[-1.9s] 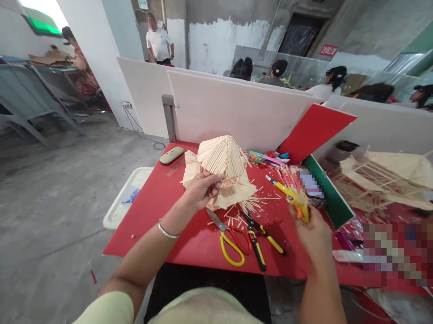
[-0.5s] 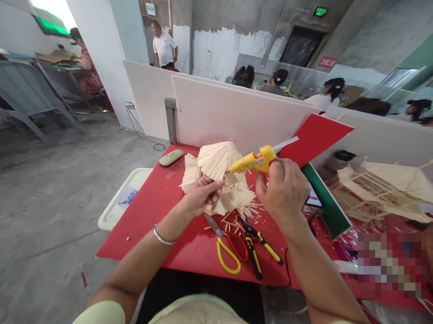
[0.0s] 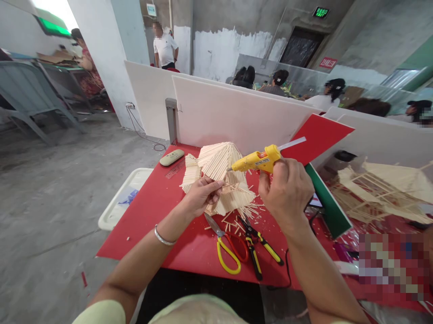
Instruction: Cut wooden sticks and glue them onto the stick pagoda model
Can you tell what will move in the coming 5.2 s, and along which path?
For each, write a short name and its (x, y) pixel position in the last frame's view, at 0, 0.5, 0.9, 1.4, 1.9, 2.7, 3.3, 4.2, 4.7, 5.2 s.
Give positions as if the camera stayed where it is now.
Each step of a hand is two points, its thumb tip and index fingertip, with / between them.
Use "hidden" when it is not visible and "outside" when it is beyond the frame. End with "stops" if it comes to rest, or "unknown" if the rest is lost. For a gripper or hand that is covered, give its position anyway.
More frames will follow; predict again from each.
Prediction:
yellow hot glue gun: (261, 161) (262, 160) (261, 162) (263, 162) (259, 161) (262, 161) (262, 166) (251, 168) (248, 169) (247, 169)
right hand: (267, 172)/(271, 163) (268, 174)/(272, 164) (267, 176)/(270, 166) (267, 175)/(271, 168) (264, 172)/(269, 165) (265, 172)/(272, 165) (265, 177)/(271, 170) (258, 178)/(261, 167) (256, 177)/(260, 164) (258, 176)/(257, 164)

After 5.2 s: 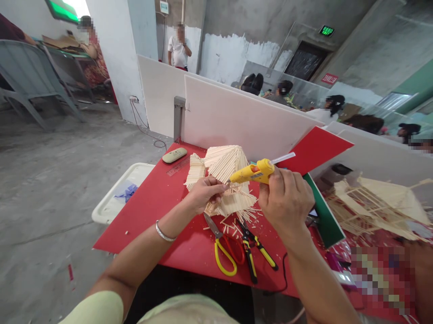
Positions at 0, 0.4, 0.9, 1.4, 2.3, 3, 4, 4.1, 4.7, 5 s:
yellow hot glue gun: (257, 173) (257, 174) (255, 176) (260, 174) (265, 171) (267, 167) (265, 169) (262, 171) (263, 174) (267, 171)
right hand: (268, 180)/(268, 169) (267, 179)/(270, 170) (266, 182)/(267, 172) (270, 181)/(273, 171) (271, 181)/(278, 169) (272, 179)/(278, 167) (269, 180)/(276, 167) (267, 181)/(274, 169) (266, 184)/(274, 173) (270, 181)/(278, 169)

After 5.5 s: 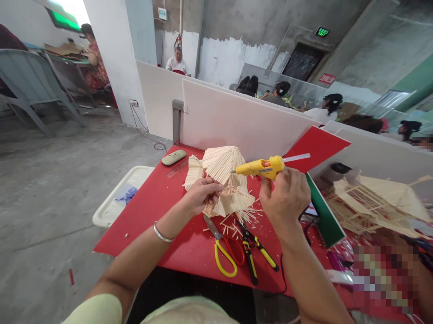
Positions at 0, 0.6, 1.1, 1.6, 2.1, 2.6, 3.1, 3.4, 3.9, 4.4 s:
yellow hot glue gun: (266, 168) (268, 169) (265, 170) (264, 169) (287, 183) (288, 245) (293, 251) stops
small wooden stick piece: (225, 184) (226, 184) (228, 185) (228, 184) (213, 197) (264, 253) (268, 239) (262, 236) (253, 233) (255, 238)
left hand: (225, 187)/(218, 190) (225, 188)/(219, 190) (226, 186)/(219, 189) (226, 187)/(220, 189) (212, 199)/(211, 200) (266, 253)/(255, 259) (271, 239)/(268, 242) (266, 236)/(263, 238) (257, 234)/(254, 237) (258, 239)/(254, 241)
right hand: (268, 179)/(275, 167) (270, 180)/(277, 170) (267, 180)/(275, 168) (268, 180)/(275, 167) (281, 194)/(295, 192) (290, 250)/(299, 254) (284, 237)/(281, 236) (269, 231)/(266, 231) (266, 230)/(264, 230) (270, 227)/(268, 230)

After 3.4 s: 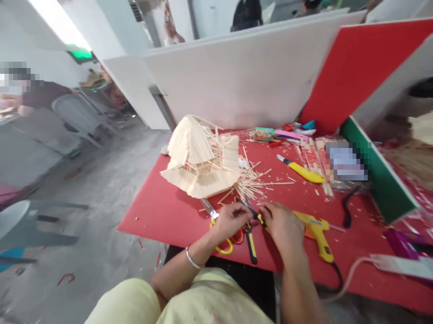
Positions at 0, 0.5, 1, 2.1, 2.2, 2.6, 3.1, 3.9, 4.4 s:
yellow hot glue gun: (315, 230) (315, 230) (315, 230) (315, 230) (315, 230) (315, 230) (315, 230) (311, 224) (304, 189)
small wooden stick piece: (249, 214) (235, 212) (234, 218) (183, 189) (179, 187) (176, 175) (175, 172) (180, 177) (176, 171)
left hand: (252, 215)/(251, 217) (238, 214)/(237, 217) (236, 219)/(235, 221) (181, 192)/(188, 195) (177, 189)/(181, 195) (173, 176)/(178, 181) (170, 173)/(176, 177) (180, 181)/(181, 184) (175, 175)/(174, 179)
right hand: (264, 208)/(263, 208) (261, 206)/(261, 207) (266, 203)/(266, 206) (185, 189)/(184, 188) (182, 187)/(180, 186) (182, 184)/(177, 169) (183, 181)/(175, 166) (307, 235)/(321, 234) (289, 212)/(301, 204)

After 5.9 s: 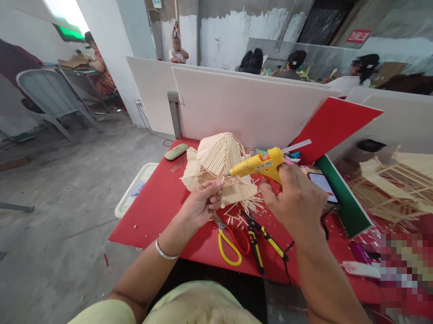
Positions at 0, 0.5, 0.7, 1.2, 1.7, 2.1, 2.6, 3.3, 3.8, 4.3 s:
yellow hot glue gun: (264, 165) (263, 166) (263, 166) (264, 169) (263, 168) (260, 168) (257, 161) (254, 161) (253, 160) (256, 160)
right hand: (269, 181)/(275, 166) (271, 183)/(275, 168) (271, 183)/(276, 169) (273, 186)/(277, 170) (272, 185)/(275, 169) (270, 183)/(274, 169) (271, 176)/(272, 161) (270, 175)/(271, 156) (269, 176)/(269, 156) (272, 176)/(273, 158)

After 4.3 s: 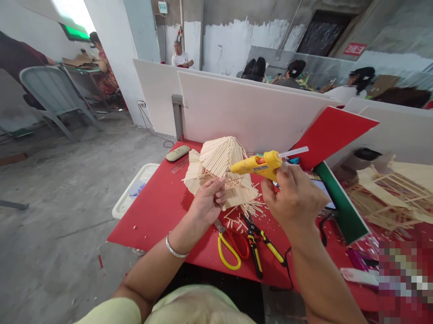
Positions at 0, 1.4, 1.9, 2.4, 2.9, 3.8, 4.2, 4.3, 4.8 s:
yellow hot glue gun: (262, 165) (260, 168) (260, 167) (262, 168) (258, 171) (255, 173) stops
right hand: (275, 180)/(277, 163) (272, 182)/(274, 165) (272, 183)/(273, 167) (272, 182)/(275, 170) (269, 184)/(271, 169) stops

